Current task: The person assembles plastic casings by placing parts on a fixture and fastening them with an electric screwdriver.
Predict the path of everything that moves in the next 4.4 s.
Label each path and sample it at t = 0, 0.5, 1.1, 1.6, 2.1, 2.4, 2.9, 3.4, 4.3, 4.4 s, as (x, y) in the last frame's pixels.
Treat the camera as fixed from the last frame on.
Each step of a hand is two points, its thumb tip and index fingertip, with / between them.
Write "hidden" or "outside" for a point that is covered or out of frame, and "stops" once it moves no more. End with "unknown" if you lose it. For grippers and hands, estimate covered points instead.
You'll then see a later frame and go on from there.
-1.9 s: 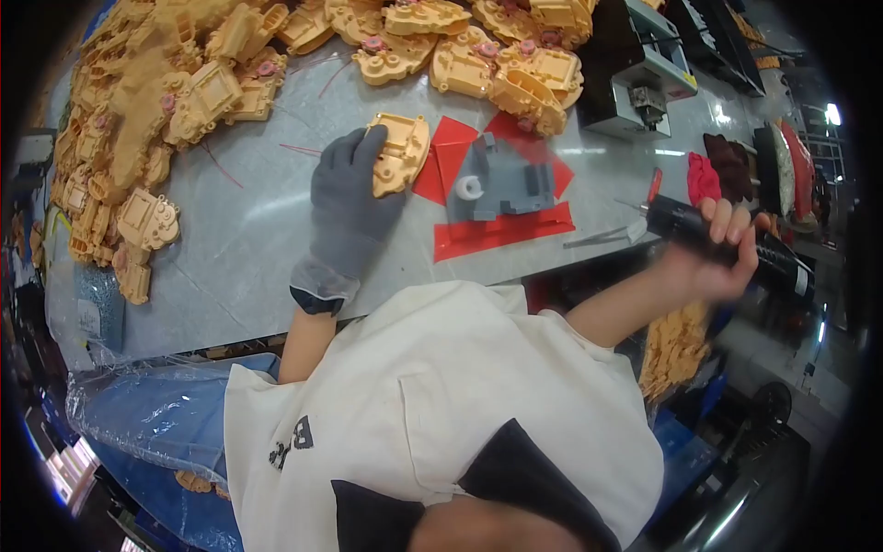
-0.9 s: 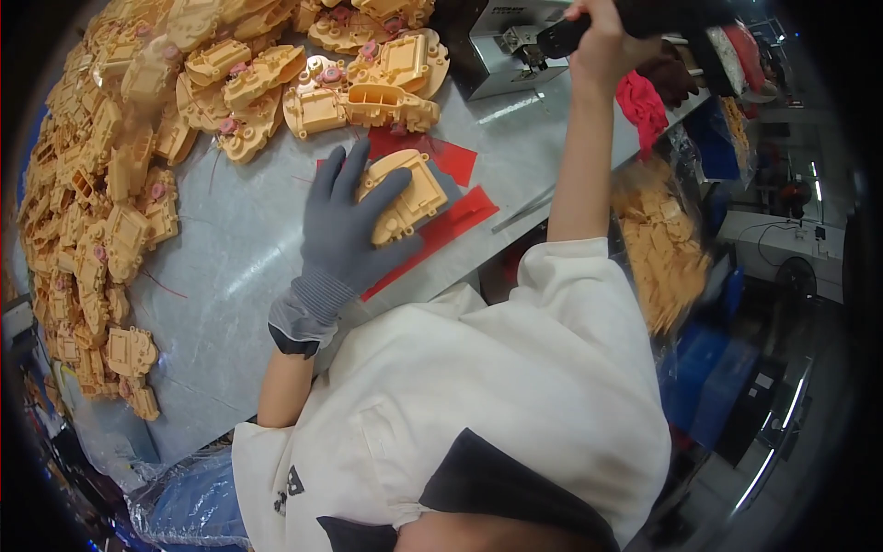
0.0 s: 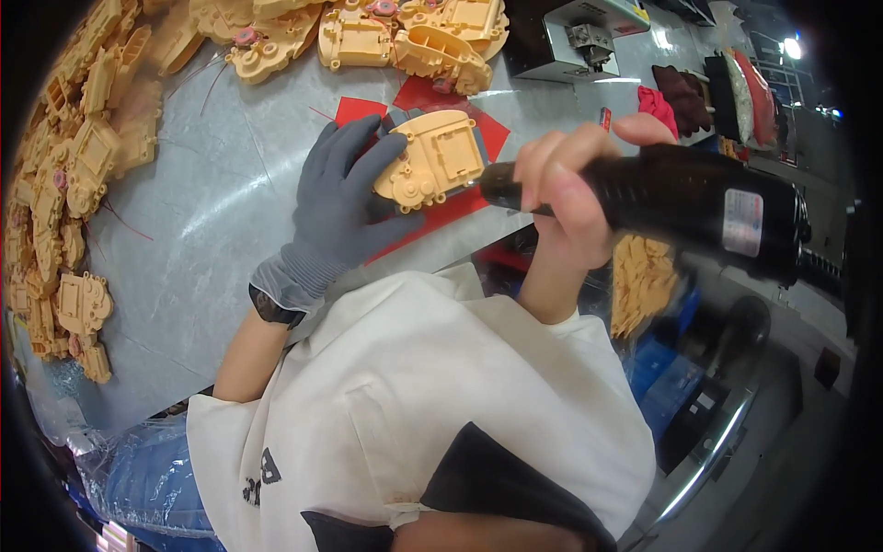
black electric screwdriver: (651, 199) (637, 214) (696, 54) (630, 285) (582, 242) (603, 243) (694, 51) (678, 177) (572, 51) (569, 51)
left hand: (409, 216)/(400, 132) (410, 214)/(403, 135) (405, 215)/(397, 140) (408, 206)/(402, 127) (409, 210)/(402, 132) (410, 212)/(406, 133) (406, 219)/(397, 140) (410, 210)/(388, 118) (413, 215)/(390, 130) (412, 216)/(393, 129)
right hand: (551, 172)/(625, 107) (518, 185)/(592, 123) (679, 30)/(694, 26) (511, 265)/(601, 187) (445, 217)/(499, 161) (435, 224)/(484, 161) (689, 40)/(693, 18) (592, 150)/(674, 44) (429, 83)/(481, 18) (427, 83)/(481, 14)

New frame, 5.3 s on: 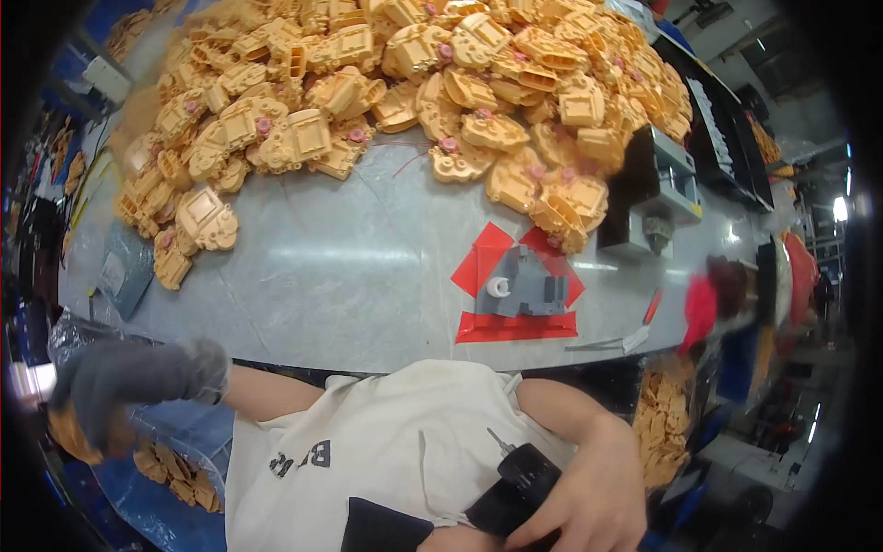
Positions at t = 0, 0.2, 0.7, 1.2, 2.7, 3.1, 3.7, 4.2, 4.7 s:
black electric screwdriver: (566, 508) (541, 513) (583, 503) (597, 504) (582, 493) (583, 494) (681, 426) (715, 231) (730, 247)
yellow plastic casing: (559, 221) (559, 221) (561, 229) (520, 283) (525, 280) (524, 290) (552, 290) (524, 286) (525, 286)
left hand: (76, 401)/(57, 405) (100, 436)/(88, 476) (546, 252)/(568, 231) (498, 289)/(517, 288) (533, 257)/(539, 248) (548, 264)/(542, 254) (576, 312)/(587, 264) (497, 321)/(516, 261) (501, 319)/(512, 256)
right hand: outside outside outside outside outside/(574, 545) outside/(584, 539) (676, 461)/(689, 455) (711, 203)/(725, 194) (729, 219)/(745, 215)

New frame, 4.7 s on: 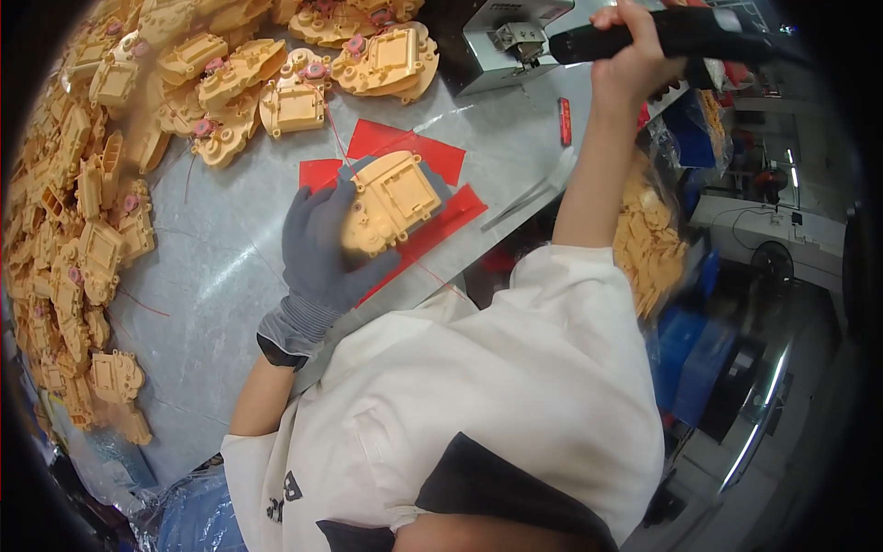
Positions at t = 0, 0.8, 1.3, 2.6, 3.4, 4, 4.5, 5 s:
black electric screwdriver: (651, 34) (605, 10) (639, 87) (609, 161) (593, 265) (512, 259) (491, 249) (635, 18)
right hand: outside outside (586, 72)/(611, 22) (519, 178)/(555, 83) (508, 289)/(554, 156) (406, 269)/(423, 197) (375, 274)/(396, 230) outside

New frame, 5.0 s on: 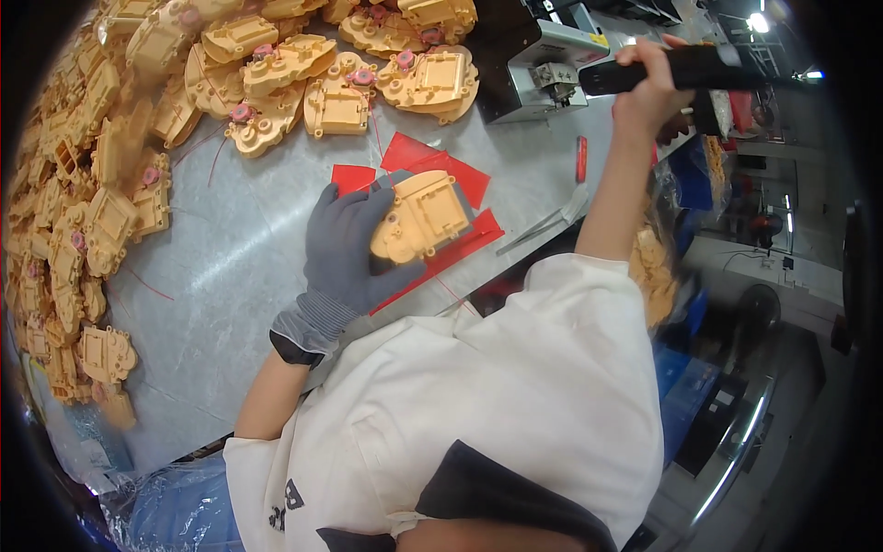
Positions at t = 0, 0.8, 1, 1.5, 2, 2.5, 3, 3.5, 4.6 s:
black electric screwdriver: (662, 70) (570, 142) (541, 130) (502, 99) (721, 210) (714, 236) (687, 249) (670, 227) (655, 85)
yellow plastic casing: (419, 217) (415, 220) (416, 220) (414, 218) (391, 201) hidden hidden hidden hidden
yellow plastic casing: (339, 98) (339, 98) (339, 98) (339, 98) (339, 98) (339, 98) (341, 125) (430, 219) (422, 217)
left hand: (417, 263)/(392, 193) (415, 260)/(383, 188) (413, 261)/(385, 188) (412, 261)/(381, 183) (373, 204)/(356, 165) (270, 266)/(240, 195) (318, 151)/(318, 87) (431, 184)/(432, 139) (415, 268)/(401, 197)
right hand: (639, 41)/(662, 36) (428, 159)/(465, 80) (399, 168)/(425, 110) (382, 158)/(403, 101) (747, 210)/(768, 175) (739, 239)/(753, 210) (708, 248)/(719, 223) (690, 219)/(703, 189) (619, 65)/(637, 55)

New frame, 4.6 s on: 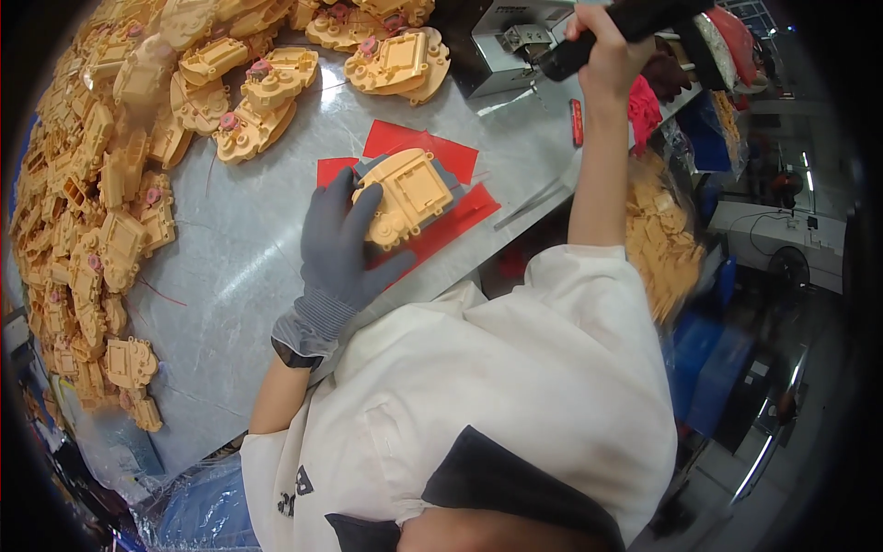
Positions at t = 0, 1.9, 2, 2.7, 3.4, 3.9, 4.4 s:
black electric screwdriver: (624, 25) outside (611, 0) (485, 247) (501, 200) (617, 1) (533, 114)
yellow plastic casing: (403, 197) (400, 200) (399, 200) (395, 198) (384, 195) (397, 199) (394, 197)
left hand: (406, 250)/(377, 180) (400, 251)/(366, 192) (399, 251)/(365, 192) (398, 248)/(363, 183) (401, 252)/(363, 191) (400, 242)/(356, 178) (401, 241)/(355, 181)
right hand: (580, 11)/outside outside outside (422, 265)/(439, 184) (415, 245)/(430, 184) outside (425, 148)/(444, 29)

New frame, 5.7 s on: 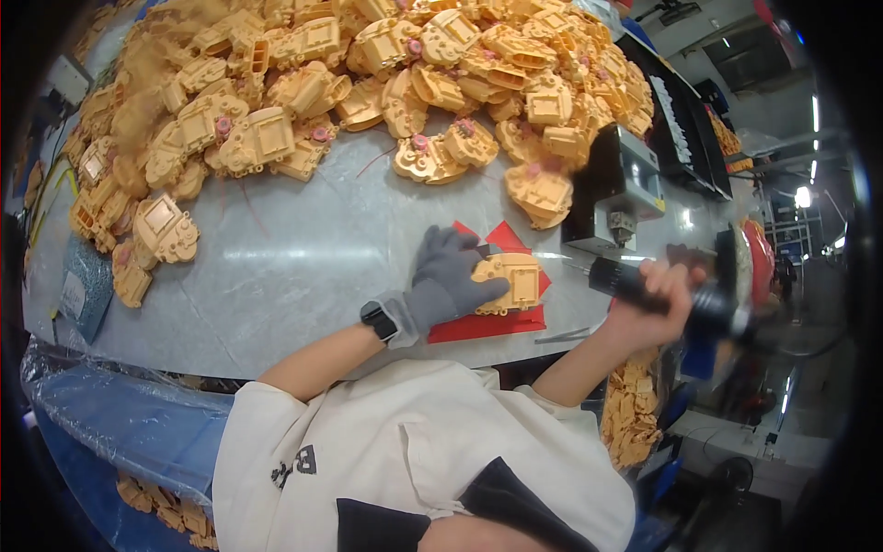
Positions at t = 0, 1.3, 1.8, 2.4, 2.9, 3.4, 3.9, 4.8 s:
black electric screwdriver: (669, 295) (664, 342) (662, 341) (658, 332) (703, 267) (688, 248) (637, 309) (633, 297)
yellow plastic casing: (469, 142) (507, 273) (510, 271) (506, 276) (527, 280) (497, 280) stops
left hand: (499, 286)/(484, 250) (489, 256)/(481, 232) (487, 300)/(524, 255) (483, 298)/(521, 246) (523, 329)/(547, 266) (472, 316)/(484, 244) stops
right hand: (675, 288)/(697, 265) (670, 327)/(683, 317) (667, 323)/(679, 316) (661, 317)/(674, 310) (696, 242)/(718, 238) (663, 235)/(682, 224) (595, 304)/(632, 259) (564, 288)/(602, 261)

